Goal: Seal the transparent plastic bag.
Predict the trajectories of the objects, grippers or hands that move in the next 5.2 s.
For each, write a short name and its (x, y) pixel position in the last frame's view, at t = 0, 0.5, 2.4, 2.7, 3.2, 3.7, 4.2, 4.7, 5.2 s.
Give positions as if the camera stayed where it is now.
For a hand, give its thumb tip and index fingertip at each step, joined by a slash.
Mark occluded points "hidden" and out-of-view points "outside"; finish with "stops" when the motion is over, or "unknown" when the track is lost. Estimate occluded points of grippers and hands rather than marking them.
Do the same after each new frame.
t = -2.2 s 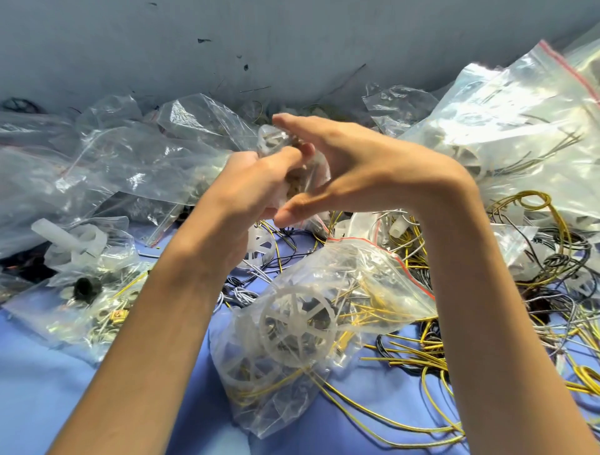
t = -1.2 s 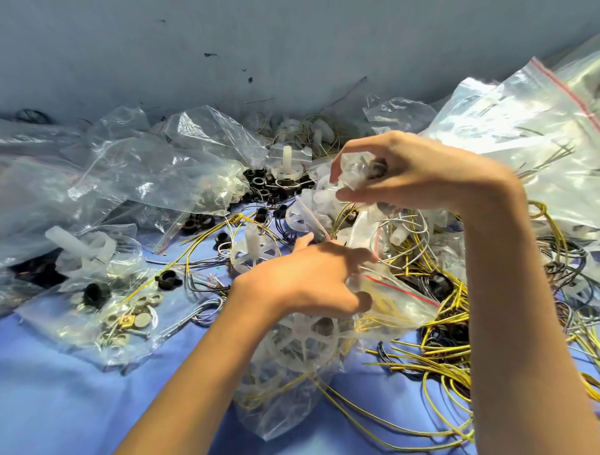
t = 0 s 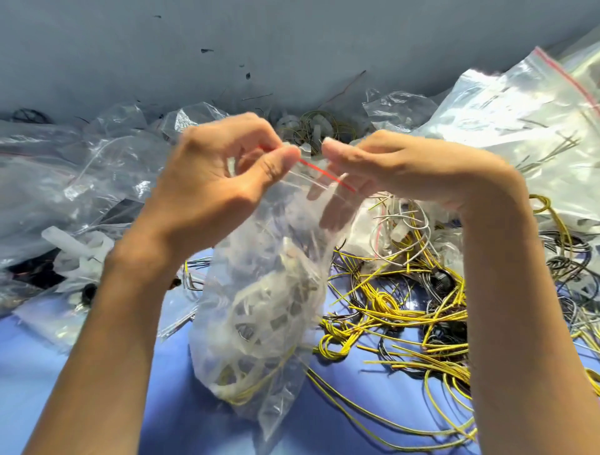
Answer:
filled transparent zip bag: (264, 291) (268, 311) (253, 311) (265, 313) (271, 314) (274, 315) (266, 308) (264, 307) (268, 305)
small clear packet of parts: (295, 263) (298, 269) (305, 296) (311, 291) (317, 296) (322, 292) (313, 284) (308, 285) (313, 287)
left hand: (297, 148)/(284, 171) (218, 213)/(229, 219) (231, 182)/(223, 189) (235, 191)/(234, 206) (224, 204)/(222, 204) (229, 209)/(228, 196) (209, 198)/(208, 182) (229, 198)/(223, 175) (233, 202)/(228, 178)
right hand: (306, 151)/(306, 208) (313, 222)/(325, 222) (329, 186)/(343, 207) (333, 214)/(341, 215) (344, 226)/(348, 221) (354, 221)/(359, 230) (345, 216)/(349, 224) (333, 219)/(336, 230) (325, 217)/(331, 231)

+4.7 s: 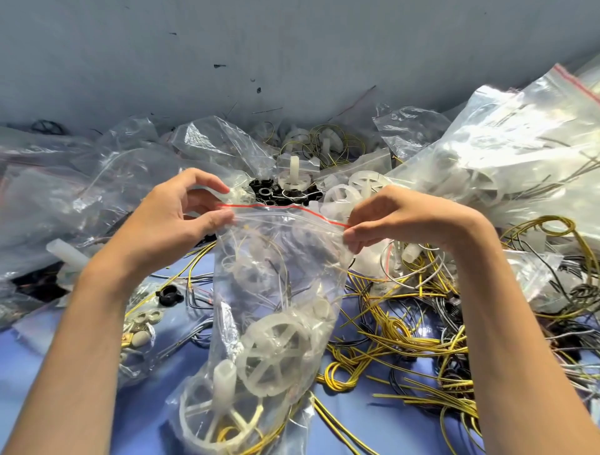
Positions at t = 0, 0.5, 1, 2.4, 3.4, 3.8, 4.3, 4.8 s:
filled transparent zip bag: (267, 330) (271, 327) (270, 329) (265, 338) (270, 342) (276, 344) (278, 339) (282, 294)
small clear packet of parts: (314, 308) (320, 311) (320, 312) (322, 316) (325, 318) (328, 317) (332, 321) (330, 274)
left hand: (234, 214)/(230, 191) (239, 218)/(235, 194) (239, 218)/(239, 191) (267, 229)/(268, 228) (290, 235)/(289, 235) (292, 236)/(297, 234) (292, 229)/(299, 221) (274, 229)/(290, 234)
right hand: (342, 238)/(345, 249) (333, 236)/(339, 251) (330, 237)/(333, 248) (315, 240)/(317, 244) (311, 239)/(306, 240) (301, 238)/(294, 240) (302, 232)/(299, 236) (291, 192)/(297, 164)

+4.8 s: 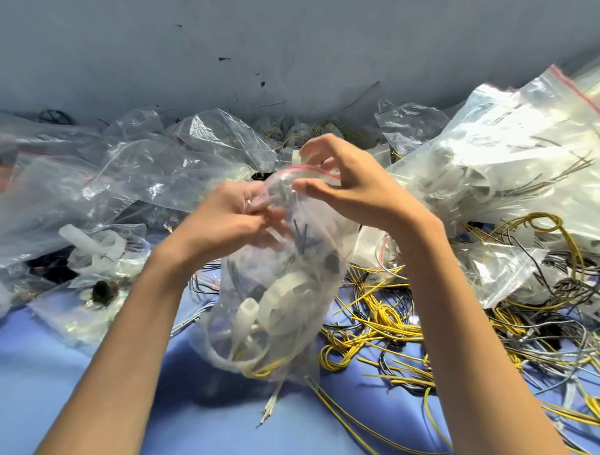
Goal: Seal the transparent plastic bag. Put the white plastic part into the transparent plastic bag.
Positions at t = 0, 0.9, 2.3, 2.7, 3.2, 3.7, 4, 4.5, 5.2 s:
filled transparent zip bag: (279, 277) (411, 156) (419, 144) stops
transparent zip bag with red strip: (161, 175) (161, 175) (224, 305) (237, 323) (236, 339) (266, 348) (281, 356) (262, 332) (268, 345)
white plastic spoked wheel: (256, 255) (256, 255) (256, 255) (256, 255) (275, 246) (305, 231) (319, 269) (264, 273) (252, 346)
left hand: (274, 219)/(289, 224) (215, 221)/(214, 210) (218, 178)/(270, 164) (212, 230)/(231, 237) (235, 255)/(243, 259) (290, 260)/(277, 270) (302, 256)/(284, 264) (298, 218)/(285, 226) (288, 248)/(281, 258)
right hand: (291, 185)/(298, 158) (403, 141)/(442, 70) (278, 196)/(287, 186) (269, 182)/(272, 197) (247, 238)/(254, 232) (302, 218)/(297, 206) (325, 250)/(300, 238) (294, 238)/(285, 239) (305, 209)/(303, 207)

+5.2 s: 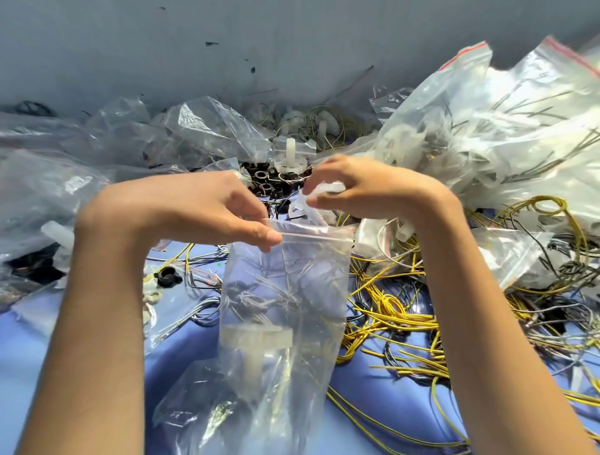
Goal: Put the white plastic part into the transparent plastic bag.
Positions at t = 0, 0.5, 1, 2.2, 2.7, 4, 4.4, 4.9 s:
transparent zip bag with red strip: (272, 342) (274, 340) (265, 337) (319, 337) (306, 327) (307, 284) (303, 258) (241, 245)
white plastic spoked wheel: (256, 345) (256, 343) (249, 341) (298, 336) (307, 335) (301, 341) (296, 320) (194, 268)
white plastic spoked wheel: (309, 208) (309, 207) (315, 205) (322, 244) (311, 290) (304, 320) (310, 300) (207, 262)
left hand: (290, 239)/(282, 250) (292, 239)/(280, 251) (284, 237)/(273, 248) (334, 240)/(324, 251) (325, 231)/(319, 230) (297, 288)/(273, 267) (292, 227)/(283, 236) (194, 156)/(214, 140)
right hand: (304, 198)/(302, 197) (328, 222)/(321, 226) (307, 194)/(304, 193) (330, 216)/(309, 214) (317, 238)/(307, 237) (327, 167)/(340, 190) (318, 174)/(331, 197) (285, 220)/(295, 233)

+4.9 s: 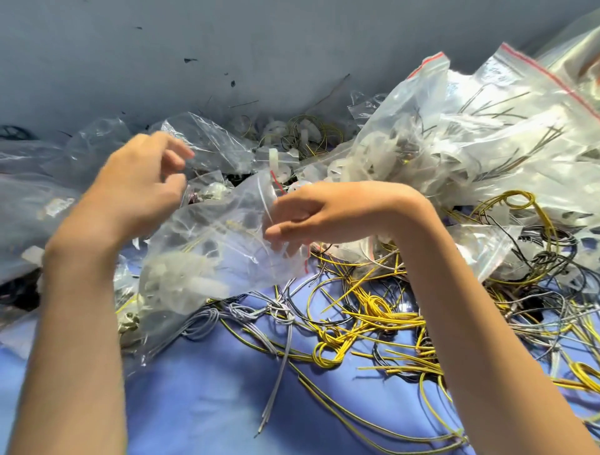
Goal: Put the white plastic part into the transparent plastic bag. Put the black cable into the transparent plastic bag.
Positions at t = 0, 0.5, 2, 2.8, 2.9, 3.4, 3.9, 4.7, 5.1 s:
transparent zip bag with red strip: (220, 258) (232, 290) (240, 277) (240, 277) (240, 277) (244, 288) (243, 285) (227, 258) (244, 257)
white plastic spoked wheel: (173, 284) (165, 272) (201, 285) (201, 285) (201, 285) (195, 290) (193, 295) (191, 280) (202, 283)
white plastic spoked wheel: (189, 277) (176, 260) (205, 265) (203, 273) (203, 274) (202, 279) (200, 283) (202, 268) (216, 271)
knotted black cable: hidden hidden (306, 133) (353, 85) (369, 86) (305, 118) (263, 188) (278, 214) (268, 231)
left hand: (174, 172)/(193, 156) (275, 246)/(278, 245) (271, 165)/(284, 142) (341, 205)/(345, 140) (326, 194)/(326, 139) (291, 258)/(273, 243) (269, 238)/(272, 240) (275, 184)/(269, 190) (287, 173)/(283, 181)
right hand: (266, 231)/(277, 242) (291, 195)/(283, 208) (318, 129)/(315, 155) (341, 82)/(339, 89) (355, 91)/(351, 84) (301, 173)/(276, 97) (272, 207)/(293, 221) (279, 222)/(287, 216) (273, 234)/(282, 241)

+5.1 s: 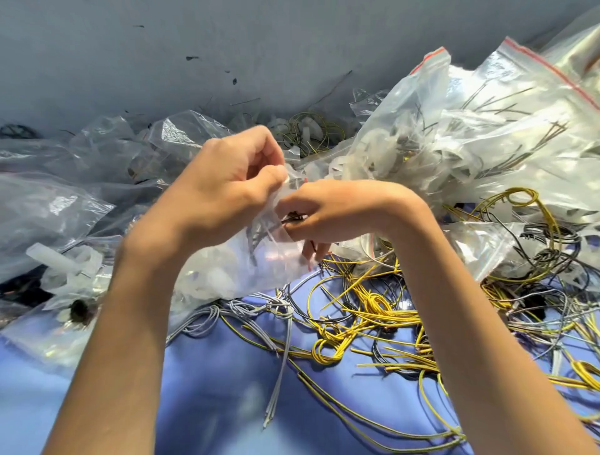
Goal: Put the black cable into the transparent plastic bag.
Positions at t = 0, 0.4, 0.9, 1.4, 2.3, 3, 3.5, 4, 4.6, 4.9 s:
transparent zip bag with red strip: (242, 253) (243, 250) (241, 253) (245, 248) (264, 235) (264, 235) (264, 235) (234, 242) (250, 238) (244, 235)
white plastic spoked wheel: (199, 279) (200, 278) (208, 272) (210, 270) (230, 251) (230, 251) (230, 251) (219, 261) (227, 260) (228, 260)
white plastic spoked wheel: (214, 267) (215, 266) (225, 262) (227, 259) (242, 238) (242, 238) (242, 238) (234, 251) (239, 251) (240, 249)
knotted black cable: (267, 228) (262, 234) (270, 236) (246, 246) (261, 237) (261, 237) (261, 237) (260, 243) stops
knotted yellow cable bundle: (374, 303) (374, 303) (374, 303) (374, 303) (381, 301) (353, 217) (321, 117) (301, 127) (265, 213) (245, 230)
left hand: (285, 170)/(281, 177) (293, 165)/(288, 174) (299, 166)/(292, 175) (295, 156)/(285, 163) (376, 276)/(379, 275) (359, 184)/(377, 176) (309, 113)/(319, 118) (297, 155)/(290, 153) (276, 173)/(266, 189) (270, 144)/(266, 162)
right hand: (272, 231)/(281, 238) (268, 233)/(251, 235) (275, 266)/(284, 248) (290, 234)/(277, 247) (337, 177)/(331, 186) (351, 196)/(316, 175) (346, 152)/(333, 164) (371, 91)/(354, 106) (312, 181)/(297, 181) (277, 218)/(251, 223)

